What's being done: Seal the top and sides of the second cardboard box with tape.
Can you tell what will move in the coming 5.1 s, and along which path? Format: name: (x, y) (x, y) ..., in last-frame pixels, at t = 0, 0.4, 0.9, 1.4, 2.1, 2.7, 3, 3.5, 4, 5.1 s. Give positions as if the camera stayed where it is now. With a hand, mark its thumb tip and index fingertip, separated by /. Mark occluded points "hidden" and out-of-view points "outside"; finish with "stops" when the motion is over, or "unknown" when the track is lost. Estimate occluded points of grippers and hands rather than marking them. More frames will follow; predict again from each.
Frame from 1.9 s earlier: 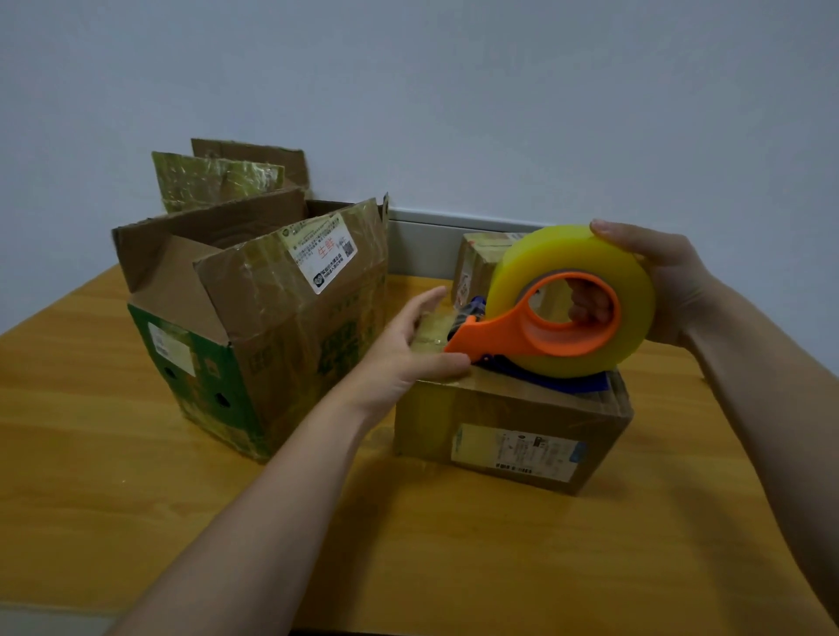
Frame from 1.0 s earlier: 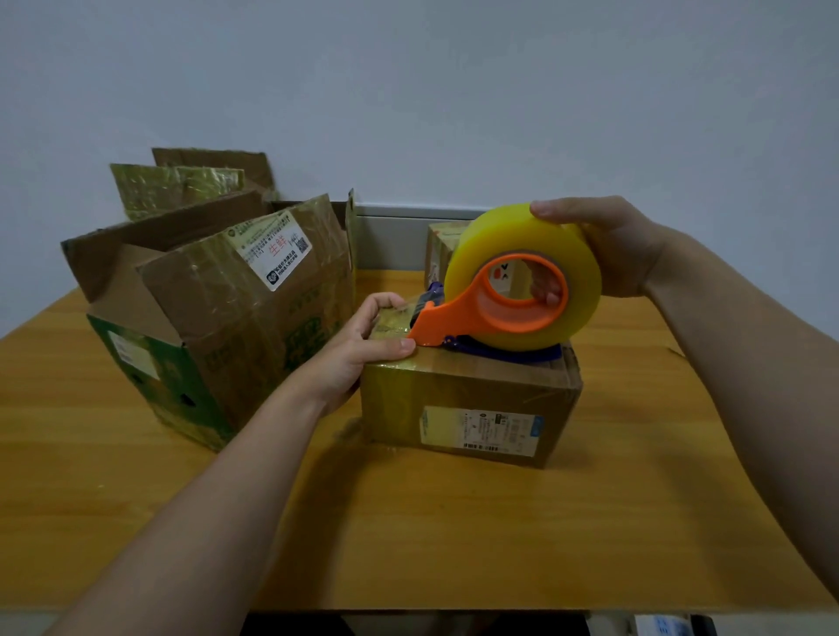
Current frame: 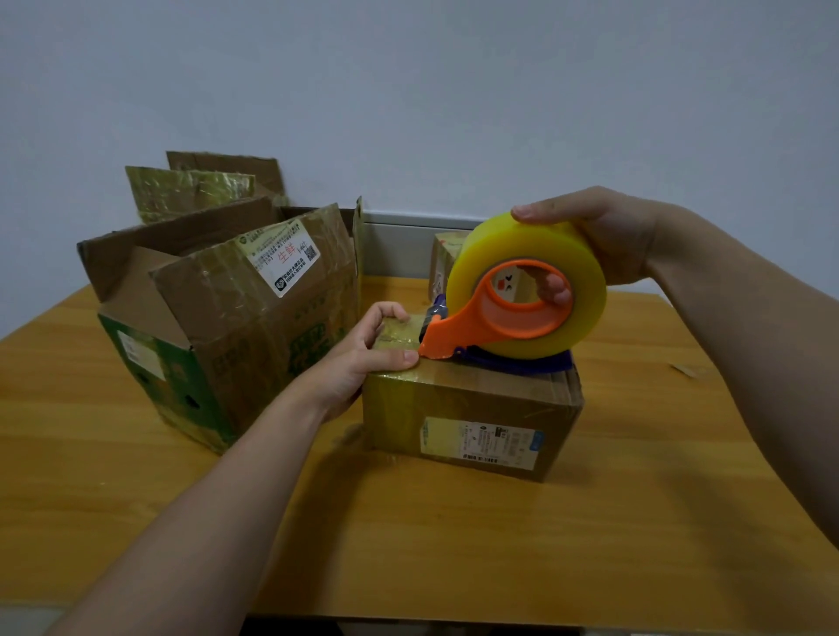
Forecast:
orange tape dispenser with yellow tape roll: (515, 294) (511, 280) (566, 272) (601, 285) (730, 329) (715, 381) (707, 400) (687, 423) (680, 434) (662, 454)
small brown cardboard box with shipping label: (469, 399) (470, 397) (467, 397) (476, 395) (477, 394) (479, 392) (478, 395) (481, 394) (474, 373) (477, 370)
left hand: (415, 360)/(410, 320) (416, 362)/(410, 320) (420, 360)/(412, 325) (473, 368)/(440, 318) (475, 363)/(442, 318) (476, 356)/(443, 314) (479, 359)/(445, 316) (480, 338)/(442, 316) (635, 410)/(603, 335) (571, 396)/(595, 333)
right hand: (512, 217)/(506, 267) (460, 208)/(490, 253) (503, 213)/(539, 252) (565, 202)/(584, 259) (703, 235)/(750, 297) (733, 324)/(710, 369) (747, 354)/(718, 391) (707, 373)/(676, 408) (690, 365)/(656, 404) (653, 379)/(641, 408)

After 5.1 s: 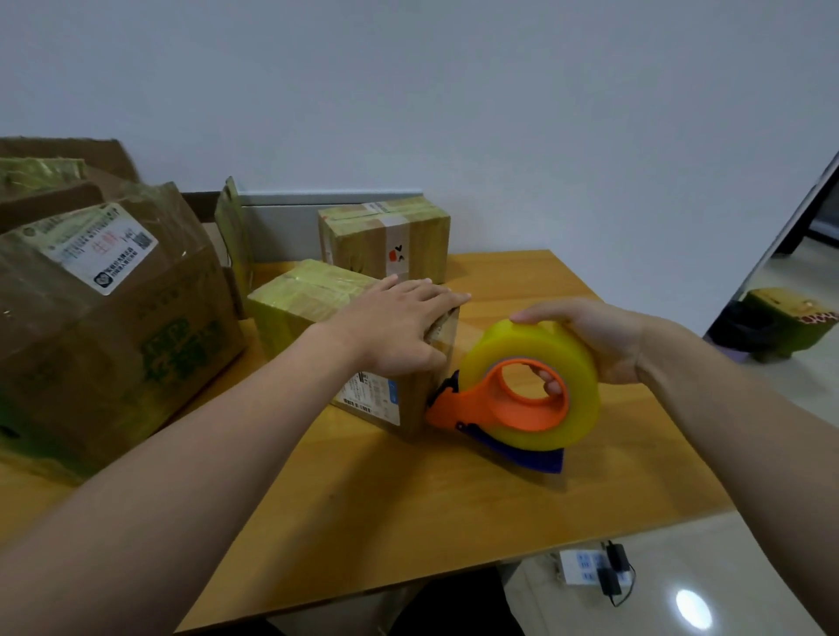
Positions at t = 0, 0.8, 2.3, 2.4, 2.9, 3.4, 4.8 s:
orange tape dispenser with yellow tape roll: (522, 393) (531, 403) (567, 407) (565, 406) (548, 410) (545, 409) (531, 393)
left hand: (444, 354)/(467, 290) (469, 384)/(469, 293) (469, 381)/(467, 288) (466, 379)/(468, 287) (477, 342)/(467, 288) (447, 304)/(461, 283) (448, 300)/(468, 288)
right hand: (507, 325)/(504, 355) (519, 329)/(512, 364) (577, 341)/(561, 364) (578, 346)/(564, 375) (584, 371)/(542, 398) (571, 360)/(547, 390) (574, 371)/(547, 394)

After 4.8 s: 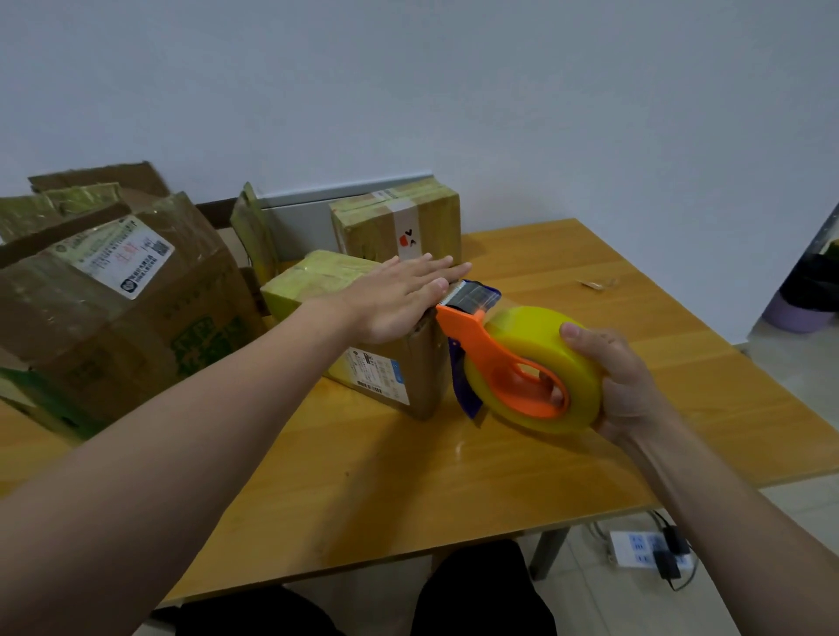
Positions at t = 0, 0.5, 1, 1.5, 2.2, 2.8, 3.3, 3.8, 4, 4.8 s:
orange tape dispenser with yellow tape roll: (523, 363) (665, 194) (536, 306) (516, 318) (443, 263) (437, 281) (410, 354) (369, 449) (360, 446) (368, 436)
small brown cardboard box with shipping label: (359, 332) (366, 332) (360, 331) (361, 331) (361, 334) (348, 325) (335, 325) (351, 314) stops
left hand: (443, 277)/(467, 264) (448, 282)/(466, 262) (446, 298)/(444, 254) (456, 307)/(452, 256) (347, 266)/(308, 252) (343, 290)/(299, 324) (308, 275)/(287, 289) (301, 414)/(303, 423) (297, 422)/(294, 430) (305, 430)/(324, 392)
right hand: (561, 336)/(544, 364) (736, 124)/(689, 152) (548, 242)/(540, 290) (525, 262)/(504, 302) (411, 265)/(435, 294) (430, 275)/(446, 281) (433, 383)/(421, 351) (366, 447)/(372, 428) (348, 439)/(364, 431) (365, 460)/(379, 414)

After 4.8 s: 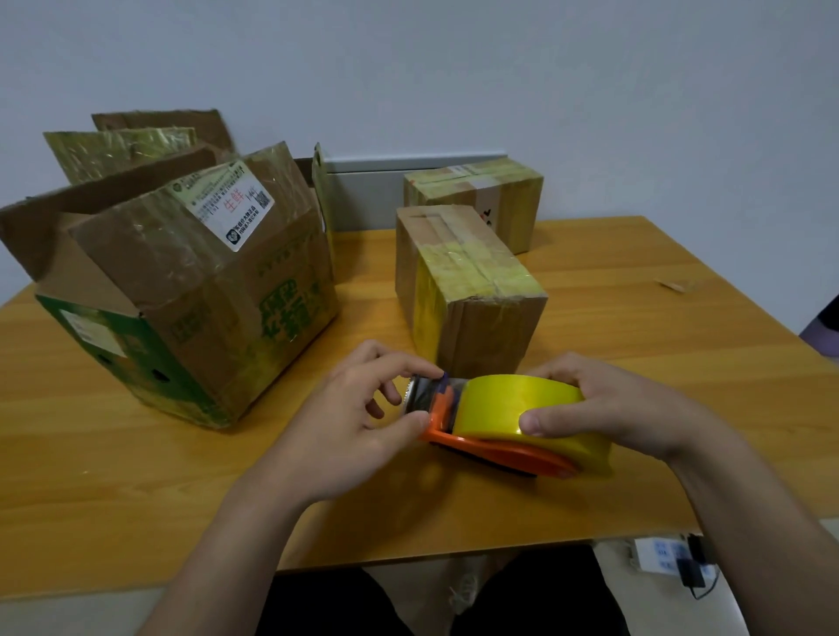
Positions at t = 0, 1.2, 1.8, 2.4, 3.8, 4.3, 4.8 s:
orange tape dispenser with yellow tape roll: (514, 422) (500, 421) (610, 405) (738, 359) (636, 327) (614, 341) (594, 363)
small brown cardboard box with shipping label: (467, 288) (467, 288) (467, 288) (467, 288) (467, 288) (467, 288) (469, 307)
left hand: (427, 409)/(445, 371) (416, 412)/(434, 401) (460, 354)/(452, 368) (498, 311)/(485, 303) (451, 287)/(445, 296) (440, 291)/(434, 297) (490, 280)/(541, 228)
right hand: (541, 450)/(505, 399) (504, 414)/(485, 395) (678, 396)/(576, 344) (656, 281)/(668, 323) (598, 279)/(604, 284) (582, 286)/(585, 294) (556, 305)/(571, 318)

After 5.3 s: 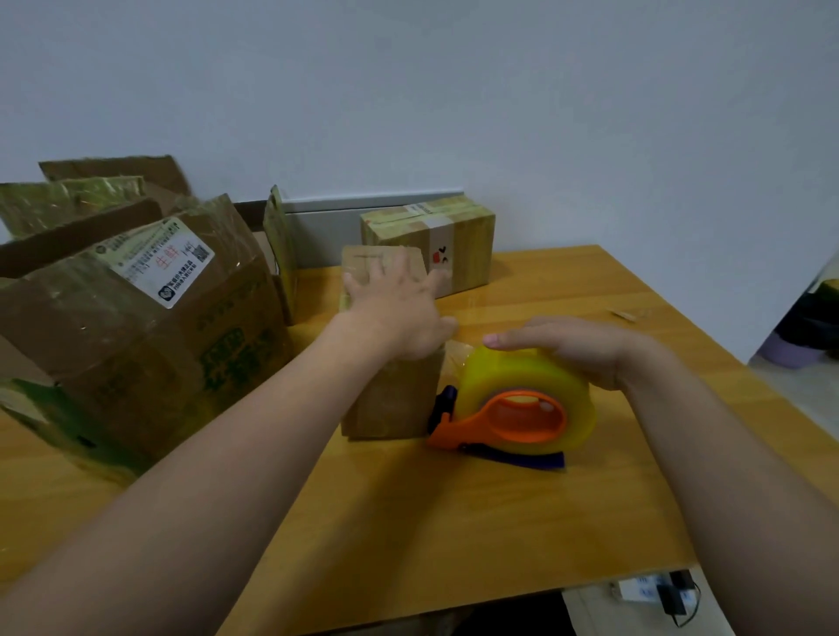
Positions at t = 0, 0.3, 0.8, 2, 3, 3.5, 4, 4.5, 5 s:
orange tape dispenser with yellow tape roll: (518, 404) (490, 402) (557, 432) (536, 422) (532, 418) (538, 417) (537, 420) (525, 425) (527, 444)
small brown cardboard box with shipping label: (391, 348) (372, 350) stops
left hand: (454, 313)/(445, 268) (430, 313)/(439, 294) (431, 312)/(434, 312) (423, 312)/(434, 307) (421, 311)/(432, 307) (418, 295)/(436, 306) (415, 293)/(434, 307) (415, 293)/(432, 306) (434, 304)/(437, 311)
right hand: (487, 340)/(492, 358) (474, 340)/(466, 338) (570, 333)/(539, 382) (565, 364)/(546, 394) (564, 366)/(540, 393) (551, 370)/(568, 402) (561, 374)/(544, 399) (562, 368)/(514, 381) (566, 400)/(516, 393)

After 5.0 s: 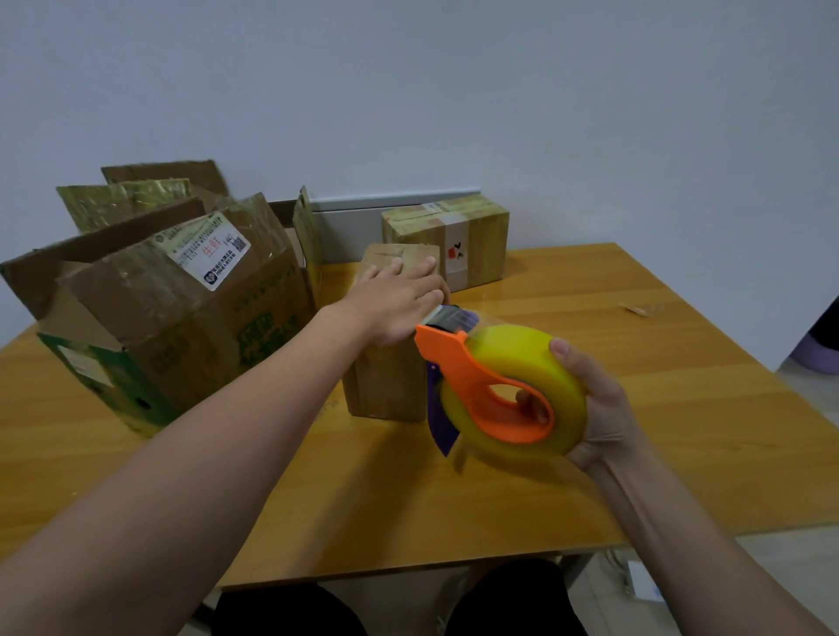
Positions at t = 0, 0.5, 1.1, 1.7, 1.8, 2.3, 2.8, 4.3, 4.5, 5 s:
orange tape dispenser with yellow tape roll: (505, 388) (588, 298) (554, 371) (525, 360) stops
small brown cardboard box with shipping label: (391, 336) (395, 336) (393, 336) (372, 333) (373, 332) (370, 329) (370, 329) (387, 326) stops
left hand: (446, 292)/(449, 299) (450, 294)/(452, 297) (458, 279)/(441, 276) (372, 289)/(361, 275) (358, 292)/(345, 277) (331, 327)/(328, 313) (325, 352)/(332, 328) (329, 320)/(344, 321) (318, 319)/(342, 317) (314, 325)/(339, 342)
right hand: (553, 368)/(513, 367) (604, 228)/(601, 255) (532, 303)/(547, 319) (489, 275)/(505, 282) (432, 271)/(450, 297) (416, 324)/(424, 319) (415, 358)/(418, 316) (444, 309)/(419, 292) (450, 321)/(431, 295) (443, 321)/(428, 301)

